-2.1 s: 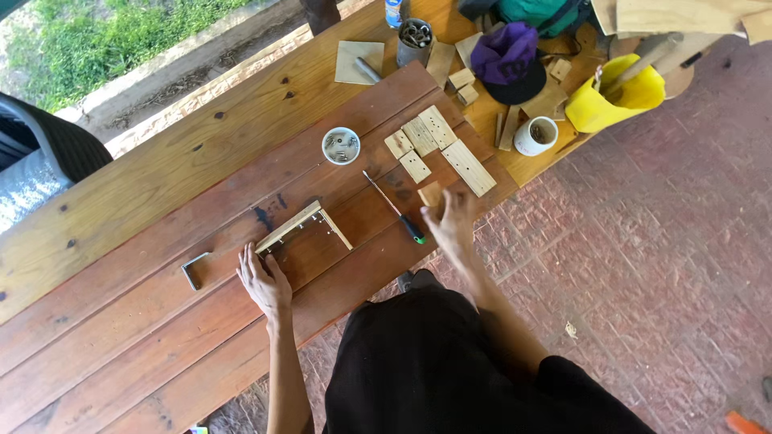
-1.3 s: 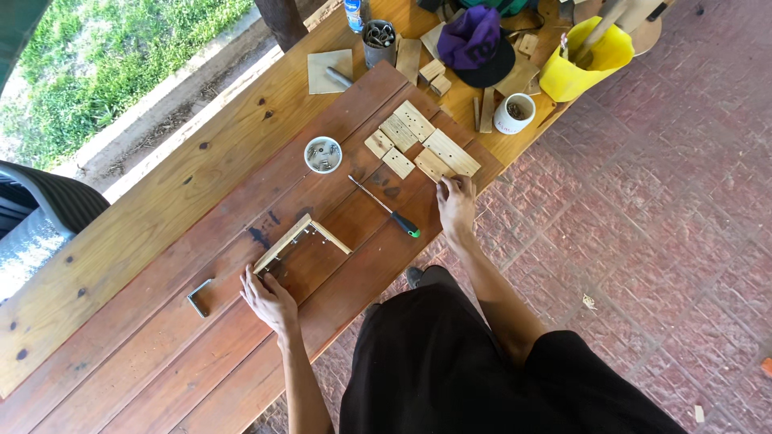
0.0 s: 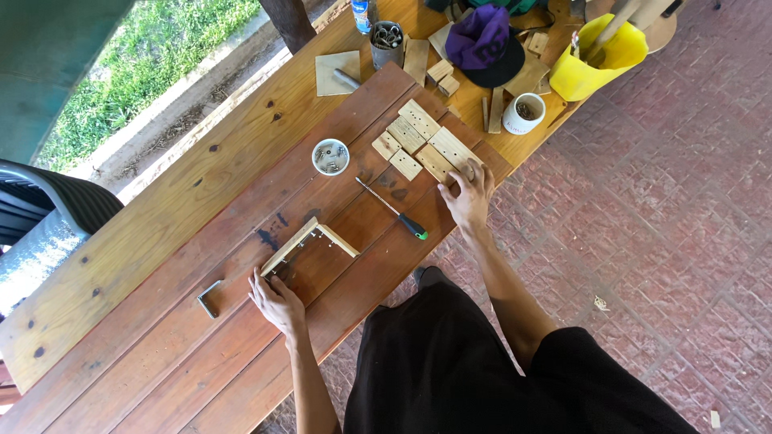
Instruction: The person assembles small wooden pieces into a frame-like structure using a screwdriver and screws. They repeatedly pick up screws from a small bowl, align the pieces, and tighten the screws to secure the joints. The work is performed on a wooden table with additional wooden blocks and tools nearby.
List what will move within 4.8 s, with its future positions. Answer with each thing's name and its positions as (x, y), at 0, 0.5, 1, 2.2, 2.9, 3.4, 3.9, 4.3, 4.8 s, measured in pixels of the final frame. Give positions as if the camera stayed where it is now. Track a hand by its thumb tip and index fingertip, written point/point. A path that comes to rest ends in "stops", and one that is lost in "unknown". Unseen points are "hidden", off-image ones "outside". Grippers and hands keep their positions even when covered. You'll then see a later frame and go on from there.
L-shaped wooden frame assembly: (302, 234) (300, 234) (300, 234) (296, 239) (285, 232) stops
black and green screwdriver: (398, 213) (398, 213) (398, 213) (398, 213) (338, 245) (319, 283) stops
left hand: (274, 278)/(258, 268) (274, 278)/(258, 269) (272, 276)/(256, 267) (264, 266)/(258, 260) (263, 271)/(263, 268) (261, 272)/(263, 261) (265, 273)/(265, 262) stops
right hand: (441, 186)/(451, 172) (413, 180)/(418, 169) (395, 170)/(399, 159) (313, 233)/(306, 222) (355, 252)/(350, 239) (333, 283)/(320, 280) (332, 285)/(320, 283) (333, 295)/(319, 288) (334, 293)/(316, 286)

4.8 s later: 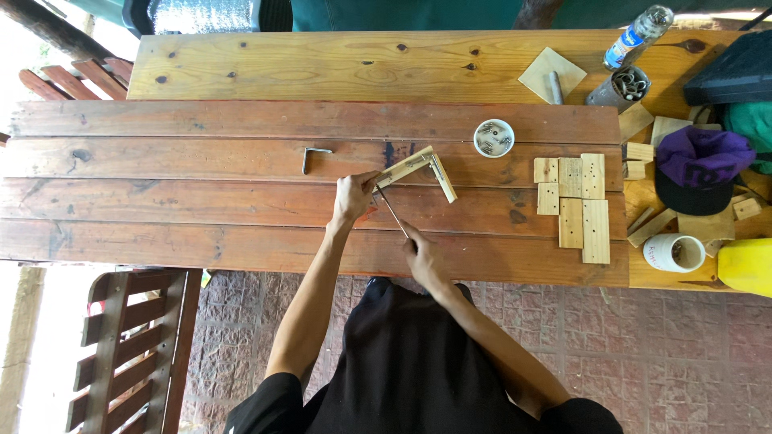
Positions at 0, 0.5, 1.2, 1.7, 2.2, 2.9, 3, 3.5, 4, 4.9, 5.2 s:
black and green screwdriver: (402, 227) (399, 220) (401, 230) (397, 225) (396, 232) (418, 239) (441, 234) (497, 220) (513, 243) stops
right hand: (409, 242)/(401, 224) (408, 242)/(400, 222) (407, 236)/(402, 244) (399, 240)/(398, 238) (395, 244)/(396, 225) (420, 256)/(422, 246) (443, 258)/(445, 246) (487, 234)/(496, 220) (380, 188)/(375, 192) (409, 223)/(413, 218) (473, 181)/(477, 177)

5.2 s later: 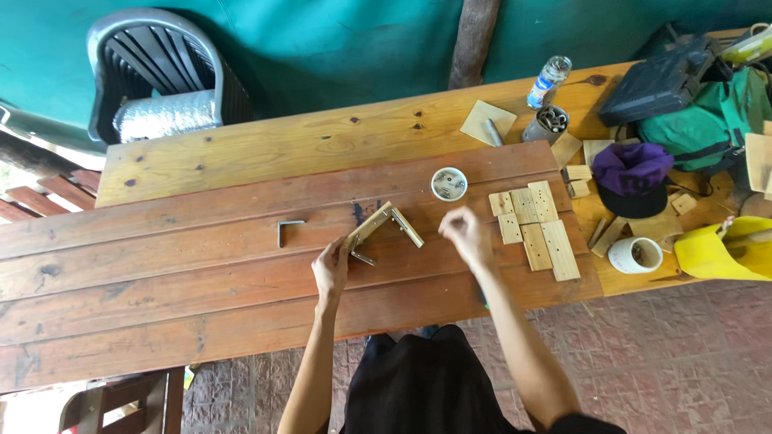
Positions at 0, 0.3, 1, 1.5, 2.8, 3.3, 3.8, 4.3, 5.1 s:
black and green screwdriver: (481, 293) (481, 293) (469, 263) (403, 292) (393, 287) (392, 286) (395, 285) (389, 284) (381, 275)
left hand: (345, 246)/(345, 236) (347, 247)/(346, 236) (351, 242)/(346, 231) (353, 242)/(356, 229) stops
right hand: (436, 227)/(439, 223) (449, 183)/(449, 181) (463, 268)/(477, 255) (417, 289)/(412, 279) (397, 282)/(391, 277) (396, 282)/(391, 281) (396, 282)/(392, 290) (391, 278)/(392, 289) (392, 284)/(384, 272)

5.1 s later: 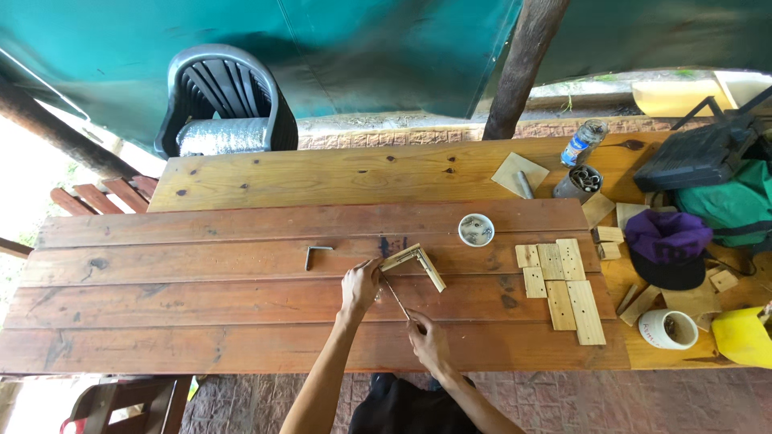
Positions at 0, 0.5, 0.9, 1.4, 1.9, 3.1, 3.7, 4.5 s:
black and green screwdriver: (404, 312) (406, 315) (405, 316) (408, 318) (406, 326) (408, 314) (496, 308) (496, 315)
right hand: (410, 323)/(404, 310) (408, 333)/(403, 307) (405, 330)/(401, 307) (412, 325)/(401, 311) (410, 329)/(403, 311) (410, 336)/(405, 312) (492, 328)/(498, 306) (387, 271)/(387, 275)

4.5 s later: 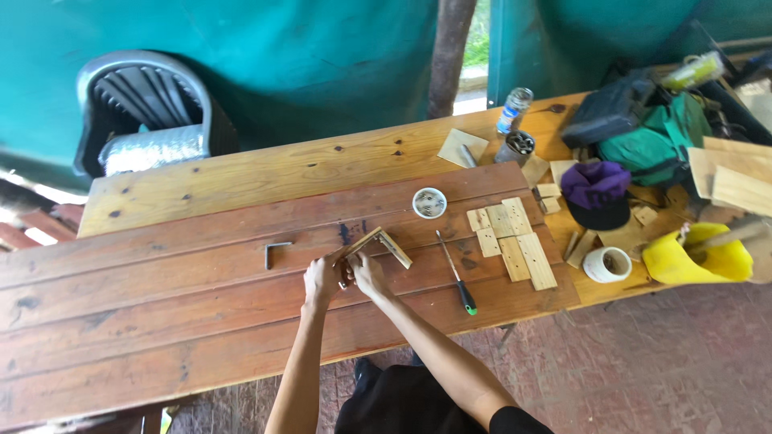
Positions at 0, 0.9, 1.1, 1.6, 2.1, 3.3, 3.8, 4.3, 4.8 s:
right hand: (349, 254)/(349, 259) (347, 265)/(348, 263) (360, 285)/(361, 280) (425, 234)/(425, 233) (434, 199)/(431, 201) stops

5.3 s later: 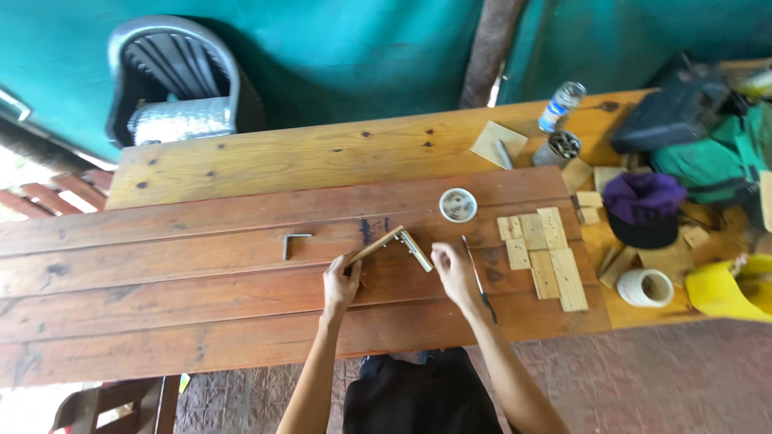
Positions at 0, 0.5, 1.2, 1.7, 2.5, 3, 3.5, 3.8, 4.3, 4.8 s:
metal corner bracket: hidden hidden (305, 260) (298, 237) (297, 238) (299, 237) (309, 238) stops
left hand: (359, 260)/(357, 251) (348, 275)/(338, 272) (292, 255)/(285, 237) (303, 243)/(290, 227) (290, 245)/(292, 228) (285, 240)/(293, 230) (293, 245)/(304, 229) (298, 244)/(307, 229) (309, 252)/(307, 233) (385, 252)/(381, 235)
right hand: (435, 252)/(435, 247) (410, 284)/(406, 279) (403, 316)/(396, 315) (404, 316)/(399, 314) (405, 314)/(399, 311) (403, 313)/(397, 311) (403, 312)/(397, 310) (402, 312)/(397, 310) (406, 313)/(400, 312) (469, 301)/(482, 284)

